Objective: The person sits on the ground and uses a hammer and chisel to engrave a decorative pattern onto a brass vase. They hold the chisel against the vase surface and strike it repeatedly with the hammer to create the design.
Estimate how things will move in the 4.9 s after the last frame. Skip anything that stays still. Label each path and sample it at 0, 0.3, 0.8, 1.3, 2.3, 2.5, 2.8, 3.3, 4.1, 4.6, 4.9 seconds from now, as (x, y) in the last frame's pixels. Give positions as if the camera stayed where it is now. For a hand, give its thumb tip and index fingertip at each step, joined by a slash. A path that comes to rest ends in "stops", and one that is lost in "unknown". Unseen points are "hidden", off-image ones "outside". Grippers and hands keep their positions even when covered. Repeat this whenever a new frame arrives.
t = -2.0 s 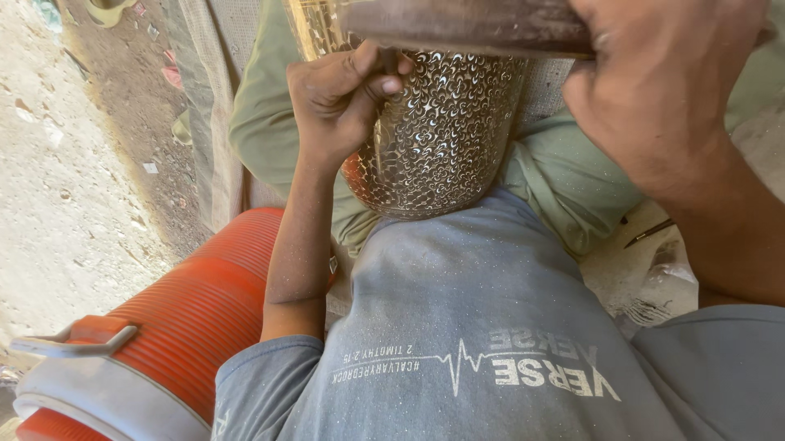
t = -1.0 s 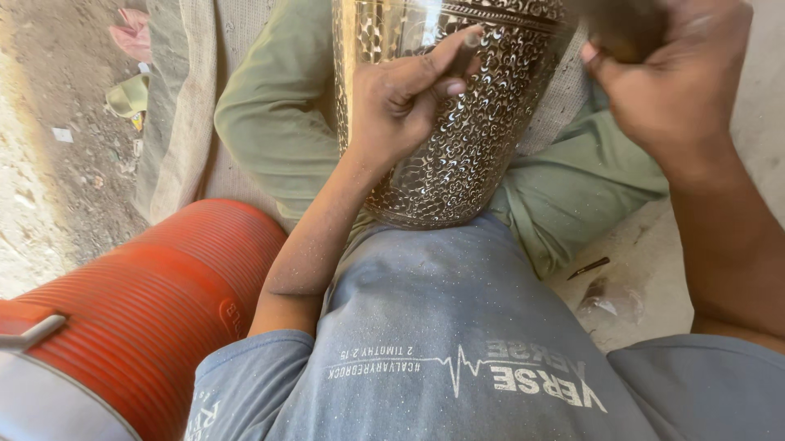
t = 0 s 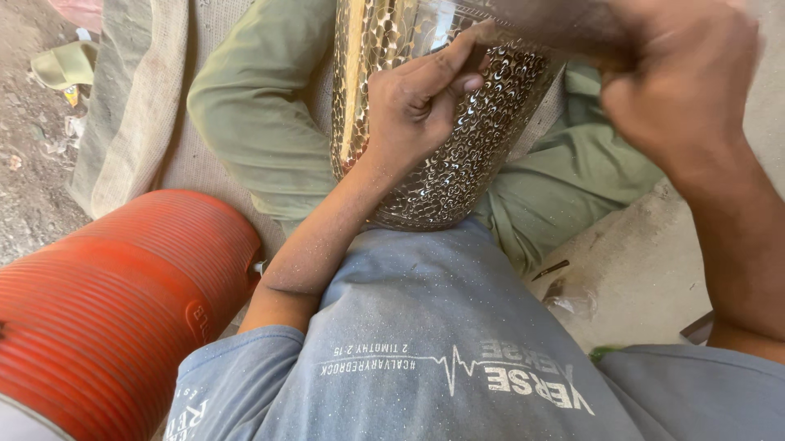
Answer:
dark wooden mallet stick: (583, 27) (635, 17) (667, 24) (577, 35) outside outside outside outside outside outside outside
small metal chisel: (476, 54) (488, 51) (504, 61) (512, 66) (477, 16) (478, 13) (479, 13) (479, 7) outside (489, 2) (495, 2)
left hand: (474, 71)/(486, 22) (482, 71)/(495, 22) (494, 82)/(509, 37) (505, 82)/(521, 37) (484, 34)/outside (486, 29)/outside (487, 31)/outside (487, 25)/outside (488, 20)/outside stops
right hand: (627, 54)/(609, 12) (622, 44)/(619, 10) (591, 56)/(602, 29) (623, 54)/(607, 36) outside outside outside outside outside outside outside

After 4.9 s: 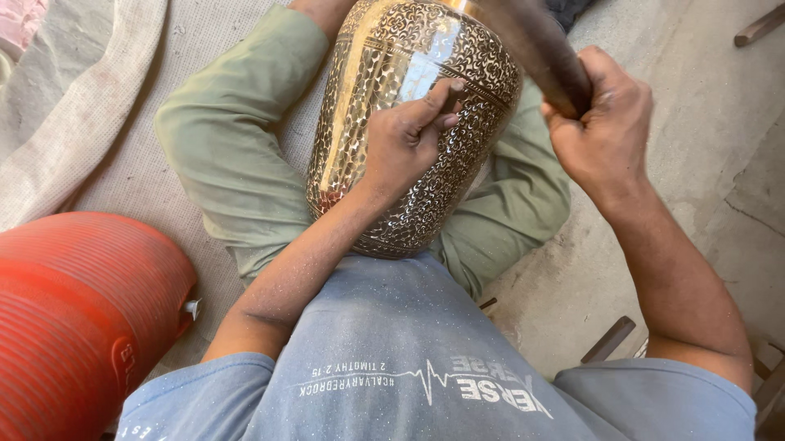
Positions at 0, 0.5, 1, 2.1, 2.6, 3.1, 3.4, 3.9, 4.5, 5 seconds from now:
dark wooden mallet stick: (546, 55) (574, 35) (544, 62) (537, 16) (494, 62) (512, 18) (495, 58) (499, 7) (454, 70) (551, 50)
small metal chisel: (450, 99) (439, 92) (411, 81) (403, 115) (409, 111) (422, 96) (420, 99) (423, 93) (412, 114) (413, 104)
left hand: (443, 112)/(458, 76) (445, 108)/(444, 69) (421, 108)/(406, 55) (413, 128)/(400, 85) (419, 123)/(404, 81) (424, 114)/(414, 69) (431, 109)/(415, 57) (432, 106)/(420, 56) (420, 126)/(417, 95) (421, 119)/(417, 82)
right hand: (564, 90)/(563, 95) (547, 74)/(539, 52) (548, 107)/(566, 88) (546, 42)/(529, 40) (543, 56)/(515, 31) (537, 64)/(517, 26) (534, 68)/(509, 25) (504, 71)/(488, 32) (503, 89)/(476, 71) (510, 79)/(512, 62)

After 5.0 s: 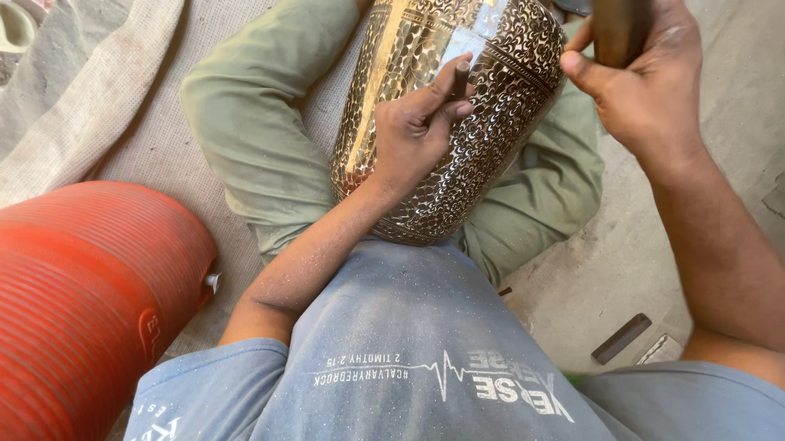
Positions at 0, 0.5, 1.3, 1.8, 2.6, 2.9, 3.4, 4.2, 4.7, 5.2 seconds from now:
dark wooden mallet stick: (621, 27) (643, 11) (589, 9) outside outside (520, 44) (548, 47) (550, 20) (574, 35) (477, 21)
small metal chisel: (460, 81) (462, 76) (477, 72) (481, 66) (478, 62) (457, 78) (453, 70) (452, 50) (423, 54) (398, 54)
left hand: (466, 98)/(468, 58) (466, 93)/(465, 52) (469, 91)/(476, 47) (474, 84)/(483, 36) (472, 78)/(481, 26) (461, 86)/(465, 38) (455, 92)/(461, 43) (455, 76)/(458, 19) (427, 76)/(427, 22) (407, 72)/(403, 17)
right hand: (569, 58)/(574, 40) (598, 42)/(577, 31) (601, 46)/(599, 14) (588, 41)/outside (571, 54)/(565, 5) (576, 66)/(552, 31) (571, 83)/(579, 41) (566, 43)/(575, 30) (546, 57)/(542, 44) (520, 61)/(524, 35)

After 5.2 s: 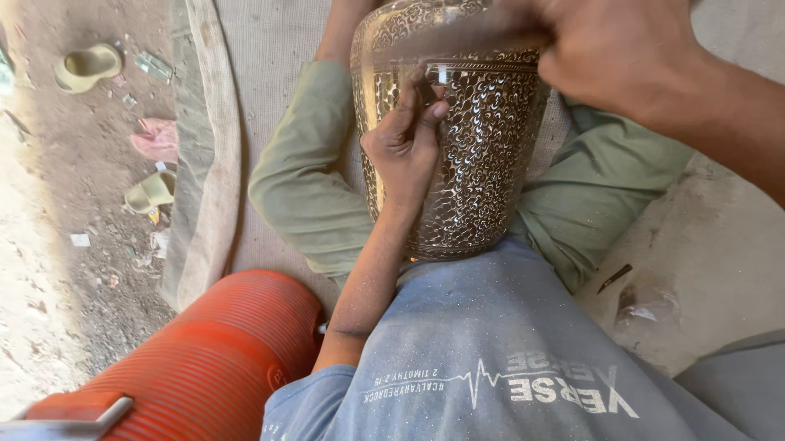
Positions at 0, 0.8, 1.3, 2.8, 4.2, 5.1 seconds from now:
dark wooden mallet stick: (485, 33) (507, 5) (491, 37) (567, 57) outside (541, 7)
small metal chisel: (424, 94) (423, 89) (422, 89) (466, 87) (431, 75) (432, 74)
left hand: (437, 104)/(416, 65) (438, 102)/(416, 66) (437, 104)/(416, 67) (459, 103)/(472, 81) (440, 89)/(436, 54) (441, 88)/(438, 53)
right hand: (541, 46)/(536, 21) (533, 42)/(535, 18) (534, 45)/(536, 23) (556, 88)/(560, 58) (552, 41)/(560, 28) (553, 48)/(548, 9)

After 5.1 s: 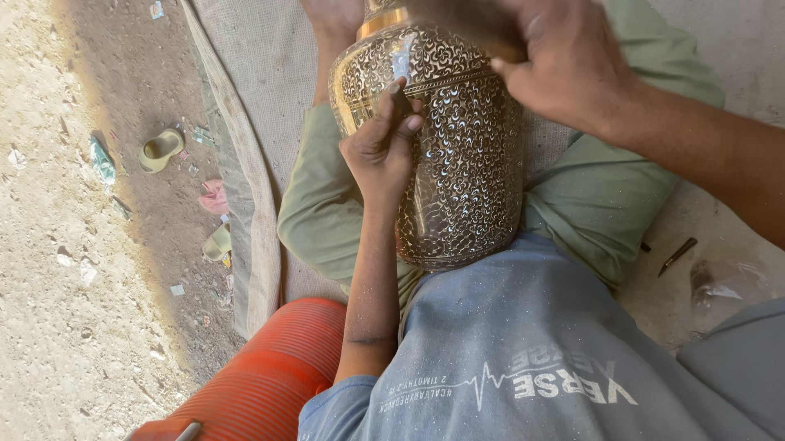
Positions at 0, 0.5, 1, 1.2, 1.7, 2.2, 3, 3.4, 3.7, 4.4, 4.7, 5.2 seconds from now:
dark wooden mallet stick: (478, 25) (451, 52) (478, 49) (514, 48) (515, 73) (499, 29) (510, 31) (517, 27) (476, 59) (500, 35) (561, 26) (552, 85)
small metal chisel: (401, 103) (402, 103) (434, 98) (442, 97) (438, 98) (417, 95) (412, 95) (413, 93) (413, 95) (420, 96) (434, 95) (373, 85)
left hand: (413, 112)/(402, 84) (418, 116)/(405, 83) (439, 115)/(436, 80) (444, 114)/(451, 81) (439, 112)/(447, 77) (427, 108)/(421, 77) (423, 108)/(417, 74) (425, 107)/(423, 81) (428, 109)/(425, 78) (432, 113)/(431, 84) (441, 115)/(440, 75) (389, 102)/(370, 58)
right hand: (501, 55)/(483, 25) (488, 57)/(472, 26) (521, 78)/(506, 49) (525, 91)/(530, 46) (546, 104)/(551, 91) (531, 59)/(517, 28) (519, 67)/(507, 24) (514, 65)/(506, 22) (513, 69)/(501, 31) (510, 73)/(505, 41) (524, 78)/(525, 31) (533, 139)/(566, 99)

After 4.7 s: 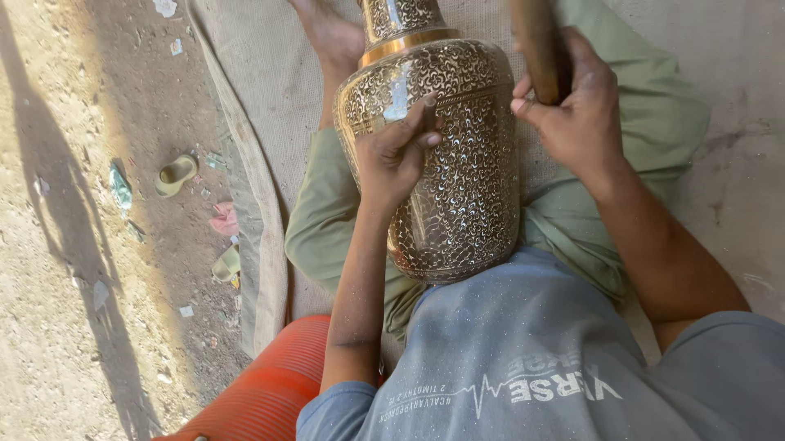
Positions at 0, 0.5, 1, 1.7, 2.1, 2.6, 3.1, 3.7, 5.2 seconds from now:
dark wooden mallet stick: (542, 51) (541, 105) (507, 91) (520, 68) (498, 82) (493, 74) (523, 33) (520, 46) (493, 25)
small metal chisel: (428, 116) (371, 108) (416, 110) (451, 110) (445, 113) (435, 106) (437, 99) (434, 100) (426, 86)
left hand: (436, 135)/(433, 98) (387, 124)/(368, 84) (432, 124)/(414, 81) (449, 122)/(459, 93) (447, 125)/(453, 93) (444, 120)/(445, 84) (442, 114)/(443, 81) (437, 111)/(443, 104) (438, 105)/(432, 72)
right hand: (511, 99)/(509, 57) (526, 157)/(556, 118) (530, 137)/(537, 90) (524, 116)/(531, 70) (529, 111)/(528, 87) (526, 88)/(519, 68) (522, 92)/(513, 70) (514, 97)/(506, 66) (518, 66)/(513, 34)

